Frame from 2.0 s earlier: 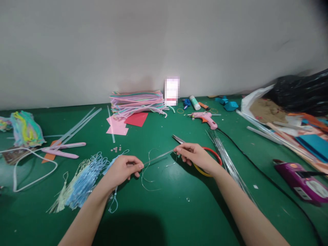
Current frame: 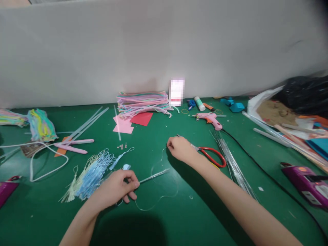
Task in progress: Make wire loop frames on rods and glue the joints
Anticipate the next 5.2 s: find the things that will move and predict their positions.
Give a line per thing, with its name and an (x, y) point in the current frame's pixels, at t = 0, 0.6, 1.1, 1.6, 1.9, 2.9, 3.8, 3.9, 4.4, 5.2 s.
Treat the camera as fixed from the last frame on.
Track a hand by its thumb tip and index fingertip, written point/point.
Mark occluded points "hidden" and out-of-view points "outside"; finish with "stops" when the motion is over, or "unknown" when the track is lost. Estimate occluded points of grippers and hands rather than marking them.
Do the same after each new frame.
bunch of clear plastic rods: (134, 184) (160, 181) (177, 188) (177, 185) (169, 185) (170, 189) (170, 187) (170, 187) (170, 188) (170, 193)
thin curved silver wire: (160, 199) (154, 168) (158, 169) (158, 169) (151, 158) (151, 150) (151, 155) stops
thin curved silver wire: (161, 159) (183, 176) (194, 175) stops
left hand: (143, 183)/(138, 188) (167, 174)/(162, 182) (184, 177)/(178, 186) (160, 181)/(163, 169) (159, 180)/(161, 168) (166, 183)/(169, 164) (173, 193)/(170, 158) (173, 192)/(171, 158) (173, 187)/(171, 155) outside/(185, 187)
right hand: (171, 147)/(167, 149) (185, 156)/(188, 149) (171, 160)/(169, 161) (171, 155)/(172, 157) (165, 158)/(168, 159) (174, 176)/(170, 161) (169, 163)/(168, 144) (168, 161)/(167, 145) (169, 163)/(167, 147) (171, 154)/(166, 147)

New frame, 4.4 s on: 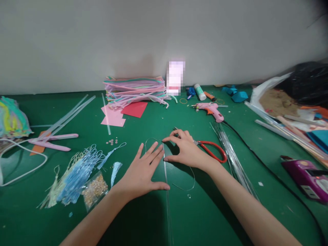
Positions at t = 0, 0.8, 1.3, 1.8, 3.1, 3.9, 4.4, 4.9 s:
thin curved silver wire: (193, 172) (193, 172) (193, 172) (193, 172) (193, 172) hidden hidden (192, 184)
left hand: (170, 186)/(167, 151) outside/(184, 188) outside/(187, 191) outside/(178, 178) (169, 191)/(169, 151) (163, 185)/(161, 172) (164, 189)/(165, 171) (142, 150)/(158, 147)
right hand: (165, 159)/(163, 142) (167, 149)/(162, 141) (169, 149)/(162, 140) (171, 148)/(163, 138) (172, 150)/(165, 143) (177, 163)/(172, 164) (176, 168)/(167, 166) (177, 167)/(170, 163)

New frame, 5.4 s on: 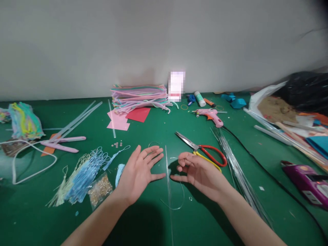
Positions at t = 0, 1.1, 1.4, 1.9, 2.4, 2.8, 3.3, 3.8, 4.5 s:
bunch of clear plastic rods: (169, 190) (169, 191) (169, 191) (168, 190) (168, 190) (168, 190) (168, 190) (168, 190) (168, 183)
thin curved silver wire: (149, 146) (149, 146) (149, 146) (149, 146) (149, 146) (149, 146) (140, 166) (143, 162) (145, 156)
thin curved silver wire: (182, 186) (182, 186) (182, 186) (182, 186) (181, 184) (181, 182) (186, 174) (186, 161) (186, 165)
left hand: (141, 145)/(158, 147) (142, 146)/(160, 147) (142, 146)/(160, 148) (142, 148)/(157, 153) (151, 173)/(151, 178) (150, 175)/(149, 181) (148, 175)/(152, 159) (153, 170)/(156, 148) (164, 171)/(165, 150)
right hand: (186, 157)/(182, 158) (183, 156)/(179, 157) (183, 157)/(179, 157) (184, 158)/(180, 159) (182, 214)/(175, 212) (177, 203)/(176, 209) (185, 198)/(183, 202) (187, 176)/(182, 176) (172, 150)/(166, 147)

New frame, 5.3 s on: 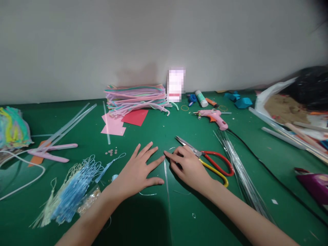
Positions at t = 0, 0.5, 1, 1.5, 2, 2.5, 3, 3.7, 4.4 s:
thin curved silver wire: (139, 172) (139, 172) hidden hidden hidden hidden hidden (143, 173) (144, 178)
left hand: (164, 184)/(165, 158) (165, 180)/(164, 157) (161, 179)/(162, 168) (161, 188)/(163, 171) (164, 189)/(164, 173) (164, 190)/(164, 172) (165, 186)/(162, 161) (150, 195)/(156, 149) (159, 197)/(160, 150)
right hand: (172, 160)/(164, 153) (172, 161)/(164, 154) (173, 161)/(167, 159) (172, 183)/(167, 167) (171, 185)/(167, 168) (171, 186)/(167, 168) (171, 186)/(166, 158) (186, 199)/(176, 149) unknown

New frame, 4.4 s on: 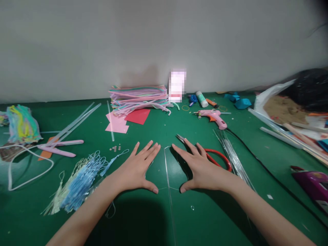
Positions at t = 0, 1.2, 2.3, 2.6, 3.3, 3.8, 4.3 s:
left hand: (160, 190)/(162, 146) (166, 203)/(171, 162) unknown

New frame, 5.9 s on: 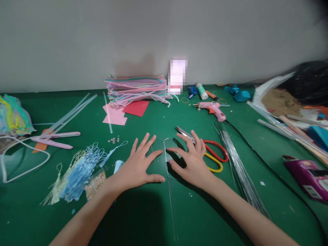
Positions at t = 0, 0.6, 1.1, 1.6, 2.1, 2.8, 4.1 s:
thin curved silver wire: (148, 158) (147, 157) (148, 162) (148, 162) (149, 162) hidden (152, 164)
left hand: (166, 183)/(164, 152) (167, 179)/(166, 148) (156, 187)/(157, 139) (158, 185)/(157, 140) (159, 183)/(158, 140) unknown
right hand: (172, 160)/(168, 151) (168, 158)/(165, 149) (182, 182)/(177, 145) (182, 182)/(177, 146) (182, 181)/(178, 146) (168, 168)/(166, 148) (168, 168)/(166, 148)

